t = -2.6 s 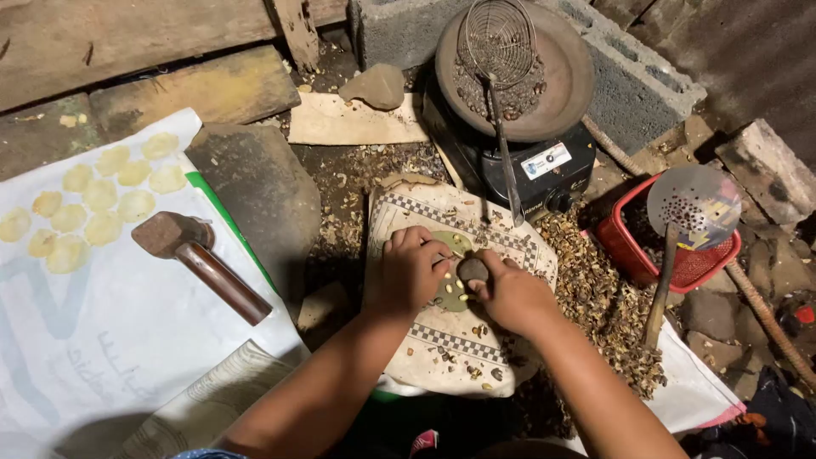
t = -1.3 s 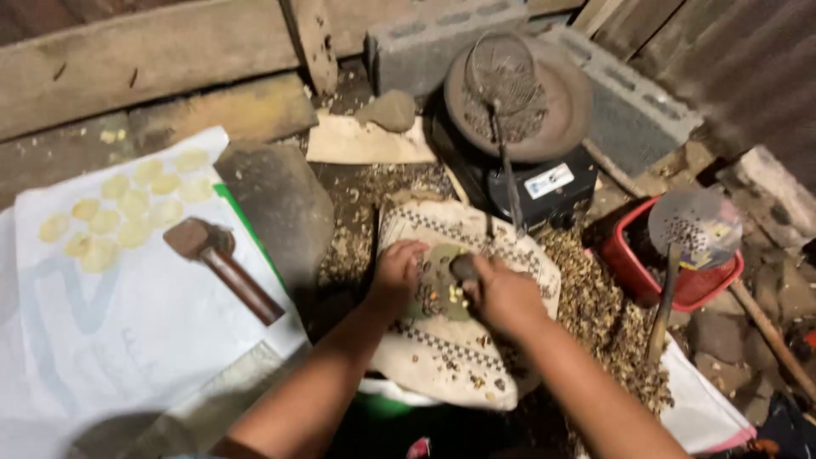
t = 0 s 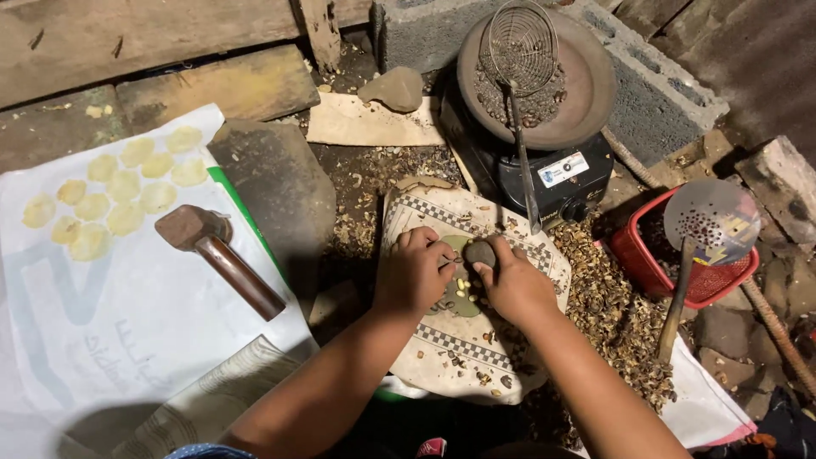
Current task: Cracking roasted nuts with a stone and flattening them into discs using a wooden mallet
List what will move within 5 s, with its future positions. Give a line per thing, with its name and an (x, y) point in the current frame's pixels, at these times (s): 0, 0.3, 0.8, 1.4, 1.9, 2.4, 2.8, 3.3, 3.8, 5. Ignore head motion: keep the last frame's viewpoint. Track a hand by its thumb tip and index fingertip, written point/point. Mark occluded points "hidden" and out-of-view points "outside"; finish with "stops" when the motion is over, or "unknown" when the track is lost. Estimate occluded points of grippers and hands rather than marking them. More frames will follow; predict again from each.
round grey stone: (479, 255) (461, 248) (460, 254) (460, 236) (453, 236) (454, 239) (461, 240) (566, 271) (599, 303) (599, 303)
left hand: (450, 270)/(447, 260) (433, 265)/(434, 250) (439, 261)/(438, 249) (429, 244)/(437, 240) (435, 252)/(433, 245) (425, 250)/(432, 239) (420, 250)/(435, 239) (457, 312)/(454, 308) (457, 358)/(465, 344) (443, 307)/(442, 315)
right hand: (481, 269)/(489, 244) (465, 266)/(471, 236) (465, 276)/(464, 244) (465, 251)/(468, 226) (457, 253)/(462, 221) (456, 250)/(461, 226) (461, 250)/(452, 231) (539, 283)/(552, 252) (448, 234)/(459, 249) (493, 240)/(489, 236)

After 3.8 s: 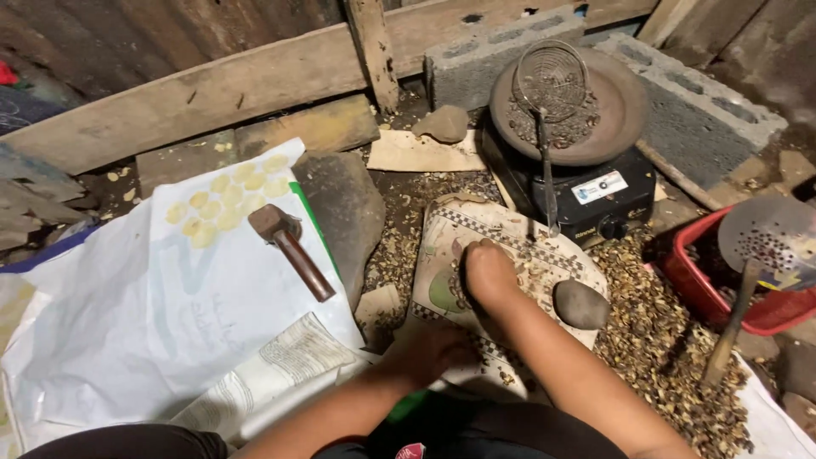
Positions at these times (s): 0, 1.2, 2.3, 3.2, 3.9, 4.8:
handful of pale nut kernels: (469, 289) (469, 289) (469, 289) (469, 289) (463, 310) (430, 299)
left hand: (465, 358)/(474, 347) (461, 320)/(463, 329) (465, 300)/(463, 301) (441, 276)/(440, 303) (466, 298)/(474, 302) (426, 279)/(445, 274)
right hand: (462, 250)/(475, 265) (508, 258)/(506, 256) (498, 286)/(499, 286) (482, 284)/(480, 280) (502, 276)/(500, 273) (468, 277)/(465, 271)

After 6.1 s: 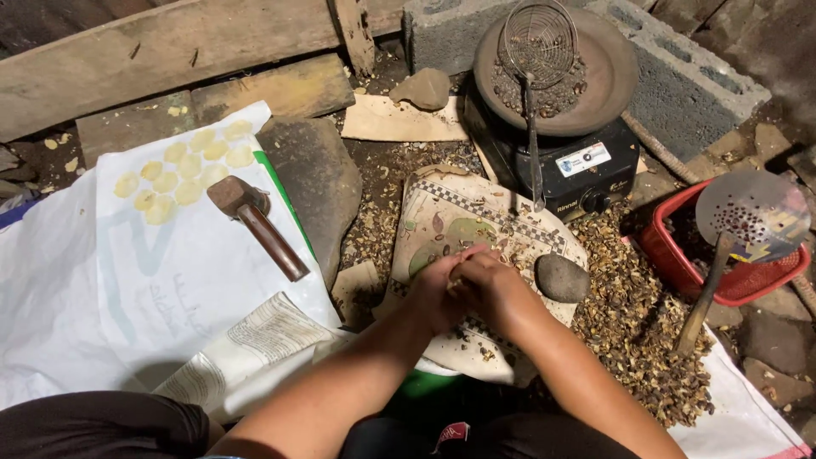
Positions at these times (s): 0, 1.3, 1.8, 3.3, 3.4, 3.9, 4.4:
wooden-handled mallet: (251, 215) (260, 210) (147, 127) (212, 181) (190, 167) (200, 195) (185, 182)
left hand: (461, 247)/(483, 241) (210, 208)/(206, 197) (235, 188)/(234, 183) (211, 204)/(206, 204) (217, 204)/(212, 206) (191, 223)/(188, 215) (205, 210)/(206, 206)
right hand: (455, 292)/(450, 283) (291, 231)/(313, 228) (202, 149)/(214, 145) (241, 197)/(270, 182) (224, 185)/(254, 177) (238, 210)/(258, 198) (223, 192)/(254, 182)

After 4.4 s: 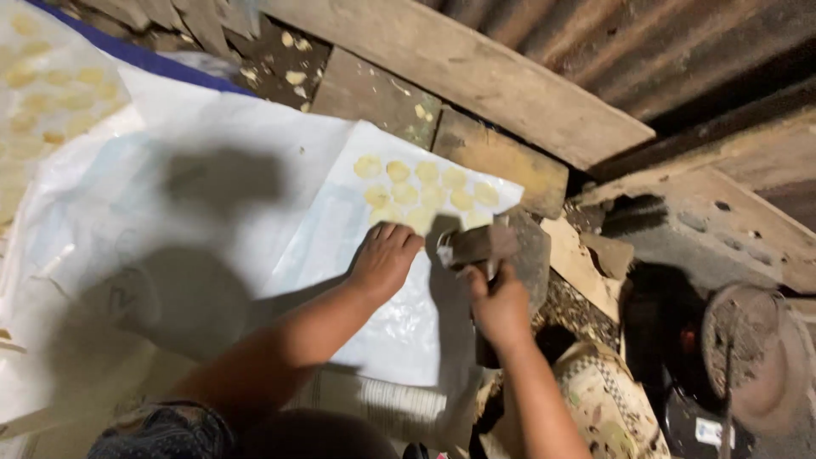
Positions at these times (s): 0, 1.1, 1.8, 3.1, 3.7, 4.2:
wooden-handled mallet: (479, 261) (463, 256) (450, 265) (446, 253) (429, 257) (553, 232)
left hand: (417, 245)/(420, 242) (402, 253)/(399, 248) (395, 248)/(396, 243) (377, 243)/(375, 237) (372, 241)/(377, 237) (386, 258)/(397, 241)
right hand: (470, 271)/(489, 276) (450, 269)/(470, 272) (438, 276)/(462, 271) (430, 261)/(456, 258) (416, 269)/(441, 268) (526, 249)/(525, 247)

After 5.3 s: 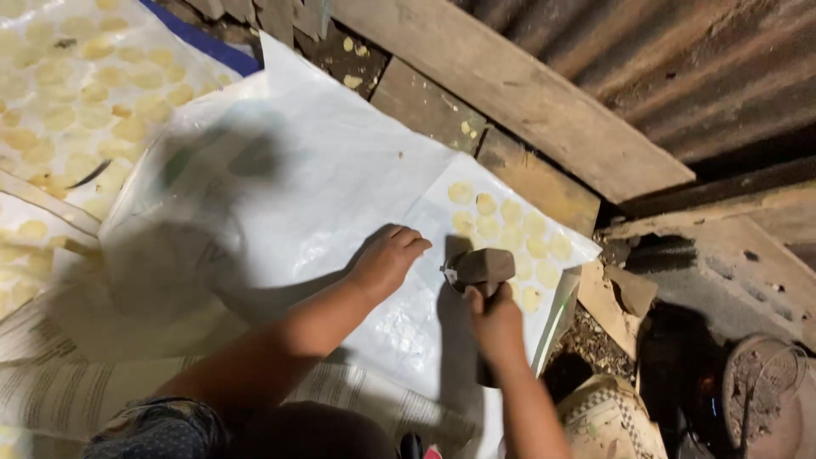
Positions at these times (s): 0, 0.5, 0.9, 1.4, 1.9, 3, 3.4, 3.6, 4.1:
wooden-handled mallet: (483, 280) (511, 258) (462, 274) (464, 278) (491, 272) (467, 281) (576, 231) (464, 241) (586, 232)
left hand: (422, 252)/(427, 246) (422, 253)/(432, 218) (418, 273)/(419, 239) (410, 264)/(408, 261) (421, 251)/(414, 250) (408, 245)/(409, 242) (418, 239)/(420, 234) (393, 248)/(395, 240) (431, 236)/(441, 218)
right hand: (471, 291)/(493, 291) (498, 264)/(519, 268) (449, 287)/(473, 285) (452, 287)/(472, 290) (479, 286)/(479, 289) (461, 296)/(470, 293) (529, 242)/(521, 264) (452, 257)/(477, 258) (549, 243)/(540, 249)

